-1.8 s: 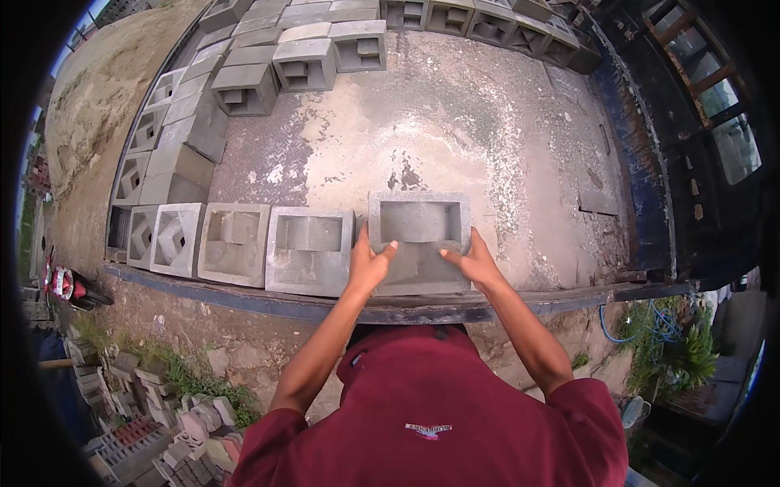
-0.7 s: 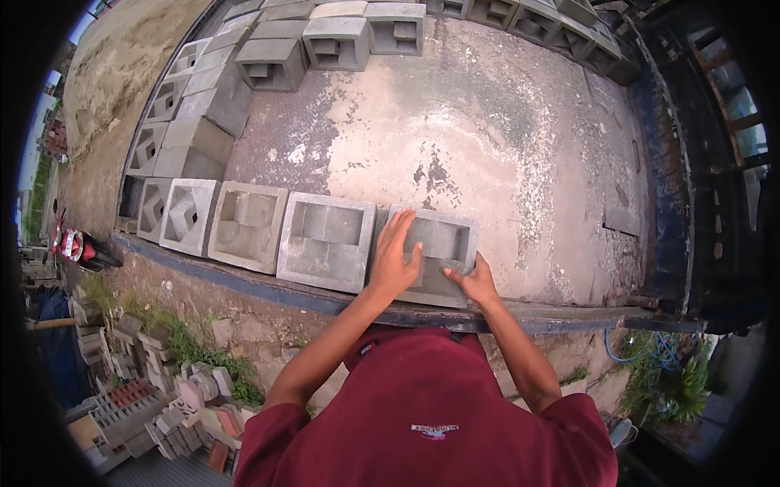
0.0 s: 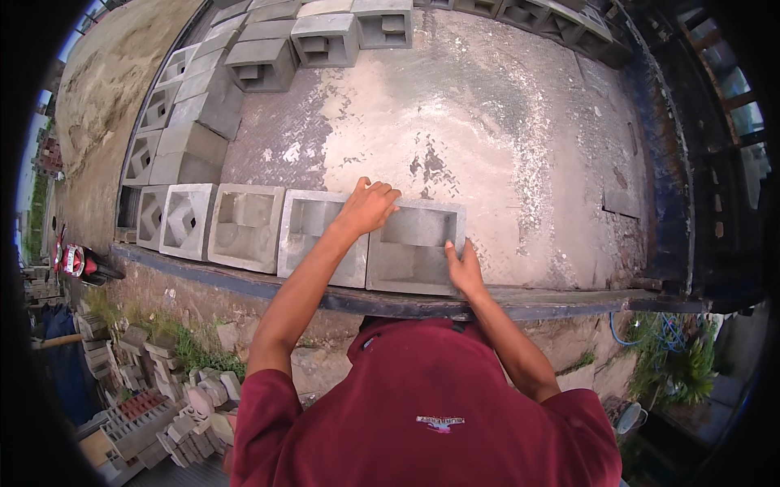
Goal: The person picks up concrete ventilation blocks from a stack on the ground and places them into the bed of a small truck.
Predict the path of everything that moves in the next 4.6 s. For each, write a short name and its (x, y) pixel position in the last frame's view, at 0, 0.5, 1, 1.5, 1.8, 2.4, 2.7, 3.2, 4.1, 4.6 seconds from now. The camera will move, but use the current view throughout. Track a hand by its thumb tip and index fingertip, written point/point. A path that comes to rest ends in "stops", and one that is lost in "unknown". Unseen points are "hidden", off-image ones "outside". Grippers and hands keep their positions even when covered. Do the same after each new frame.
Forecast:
left hand: (395, 208)/(397, 195) (395, 209)/(398, 195) (388, 207)/(393, 192) (381, 212)/(390, 192) (386, 209)/(391, 189) (320, 270)/(321, 256) (211, 339)/(209, 333) (193, 346)/(193, 346) (116, 277)/(118, 277) (102, 211)/(105, 212)
right hand: (448, 244)/(456, 237) (448, 245)/(453, 239) (463, 231)/(439, 242) (470, 210)/(441, 218) (464, 208)/(446, 214) (406, 246)/(418, 228) (239, 300)/(237, 294) (185, 314)/(186, 304) (122, 257)/(127, 252) (107, 195)/(112, 190)

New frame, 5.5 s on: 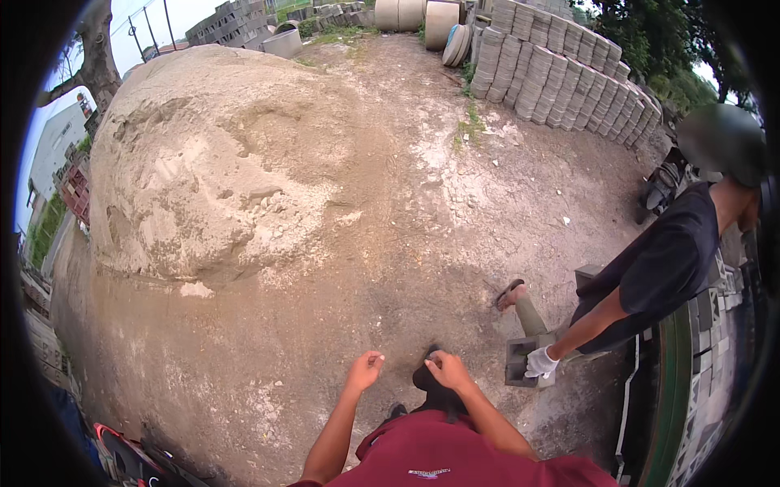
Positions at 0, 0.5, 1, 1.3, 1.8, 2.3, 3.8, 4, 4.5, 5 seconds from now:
left hand: (382, 358)/(379, 355) (397, 193)/(395, 197) (386, 107)/(384, 111) (382, 79)/(380, 83) (373, 57)/(372, 60) (361, 43)/(361, 46) (320, 20)/(320, 22) (320, 21)/(319, 23) (316, 17)/(316, 18) (305, 16)/(305, 17)
right hand: (427, 362)/(432, 357) (431, 185)/(435, 190) (412, 103)/(416, 105) (403, 75)/(405, 77) (391, 56)/(393, 58) (375, 39)/(377, 40) (329, 18)/(331, 19) (327, 18)/(329, 19) (322, 14)/(323, 14) (311, 13)/(312, 14)

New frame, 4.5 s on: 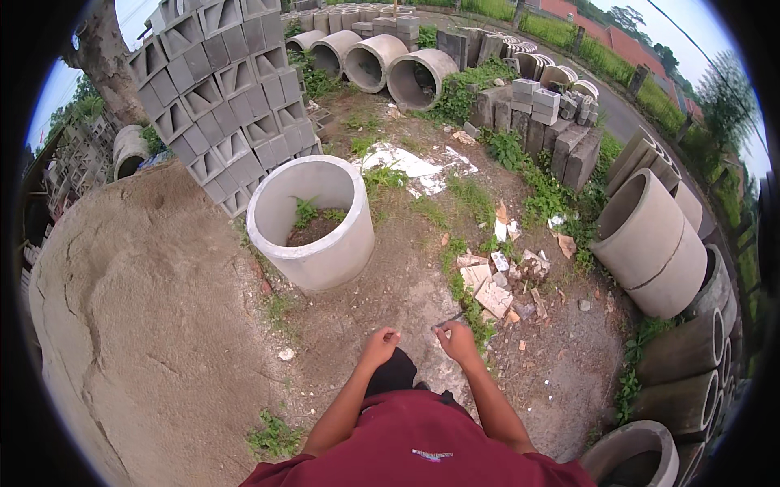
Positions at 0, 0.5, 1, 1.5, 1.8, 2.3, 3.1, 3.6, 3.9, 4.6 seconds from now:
left hand: (399, 335)/(396, 333) (401, 193)/(399, 196) (400, 137)/(397, 140) (384, 101)/(383, 104) (370, 78)/(369, 81) (349, 69)/(348, 72) (310, 69)/(310, 72) (312, 85)/(311, 91) (303, 103)/(304, 110) (303, 117)/(301, 123)
right hand: (437, 330)/(443, 333) (435, 193)/(439, 195) (421, 122)/(422, 125) (403, 92)/(404, 94) (389, 72)/(391, 73) (360, 58)/(360, 58) (315, 58)/(312, 59) (306, 79)/(298, 81) (299, 99)/(292, 102) (300, 112)/(294, 115)

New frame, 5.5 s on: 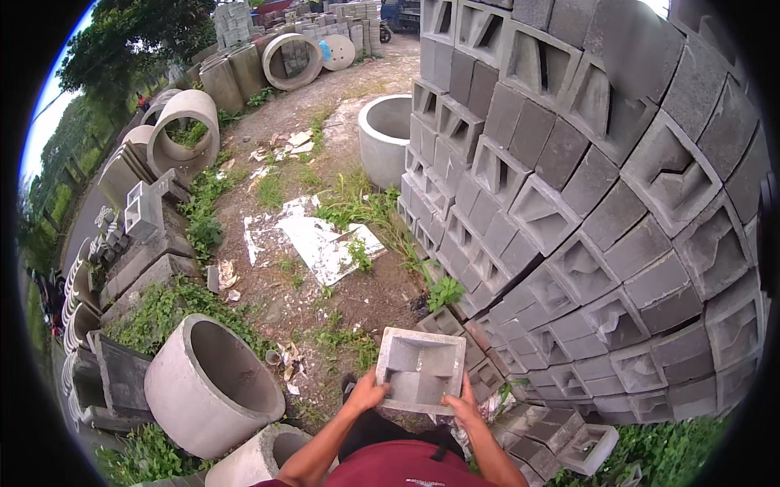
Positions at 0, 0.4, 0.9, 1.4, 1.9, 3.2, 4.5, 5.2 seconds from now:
pale square concrete ventilation block: (420, 370) (309, 292) (270, 179) (285, 116) (311, 76) (370, 32) (406, 24) (423, 21)
left hand: (387, 386)/(384, 366) (283, 306)/(282, 289) (251, 198)/(245, 191) (268, 124)/(265, 121) (297, 79)/(298, 78) (362, 30)/(361, 33) (398, 21)/(400, 23) (417, 19)/(417, 21)
right hand: (444, 398)/(458, 365) (339, 314)/(347, 282) (288, 180)/(301, 166) (299, 118)/(312, 113) (320, 79)/(334, 78) (375, 33)/(383, 34) (410, 25)/(415, 26) (429, 21)/(430, 24)

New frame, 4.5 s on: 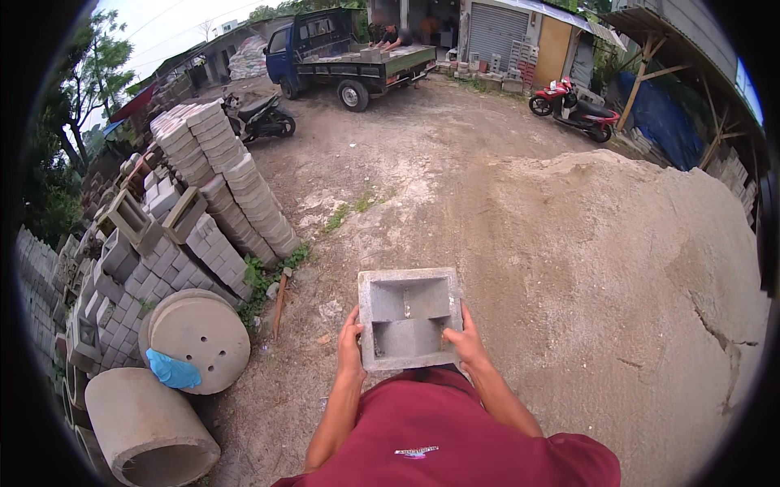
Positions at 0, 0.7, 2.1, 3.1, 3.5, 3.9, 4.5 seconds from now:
pale square concrete ventilation block: (409, 318) (416, 145) (443, 75) (440, 61) (434, 57) (426, 52) (413, 47)
left hand: (360, 326)/(363, 306) (392, 147)/(390, 149) (436, 76)/(430, 79) (435, 65)/(431, 64) (430, 60)/(425, 60) (423, 56)/(418, 56) (410, 50)/(406, 50)
right hand: (444, 332)/(455, 302) (443, 146)/(445, 154) (452, 81)/(456, 81) (448, 65)/(448, 65) (441, 61)/(441, 60) (432, 54)/(430, 54) (419, 49)/(417, 49)

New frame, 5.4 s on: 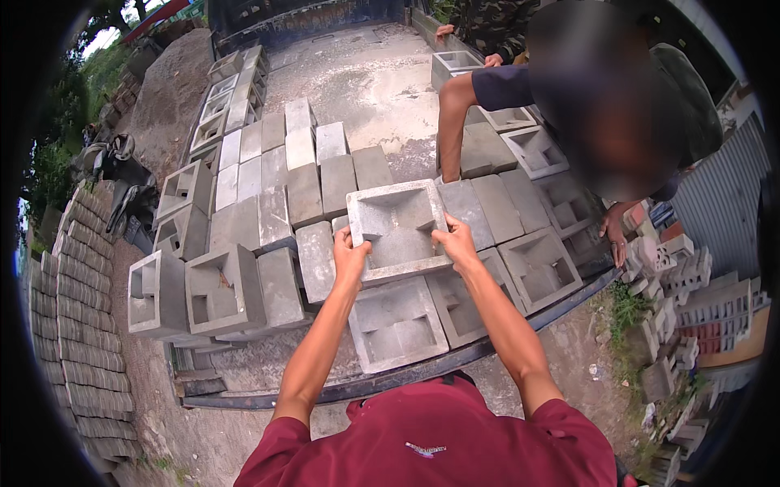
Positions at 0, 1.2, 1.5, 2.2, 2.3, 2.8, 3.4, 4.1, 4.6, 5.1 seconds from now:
left hand: (368, 247)/(356, 228) (320, 363)/(325, 350) (324, 464)/(320, 457) outside outside outside unknown
right hand: (433, 236)/(430, 213) (417, 335)/(419, 319) (352, 431)/(348, 424) outside outside outside unknown

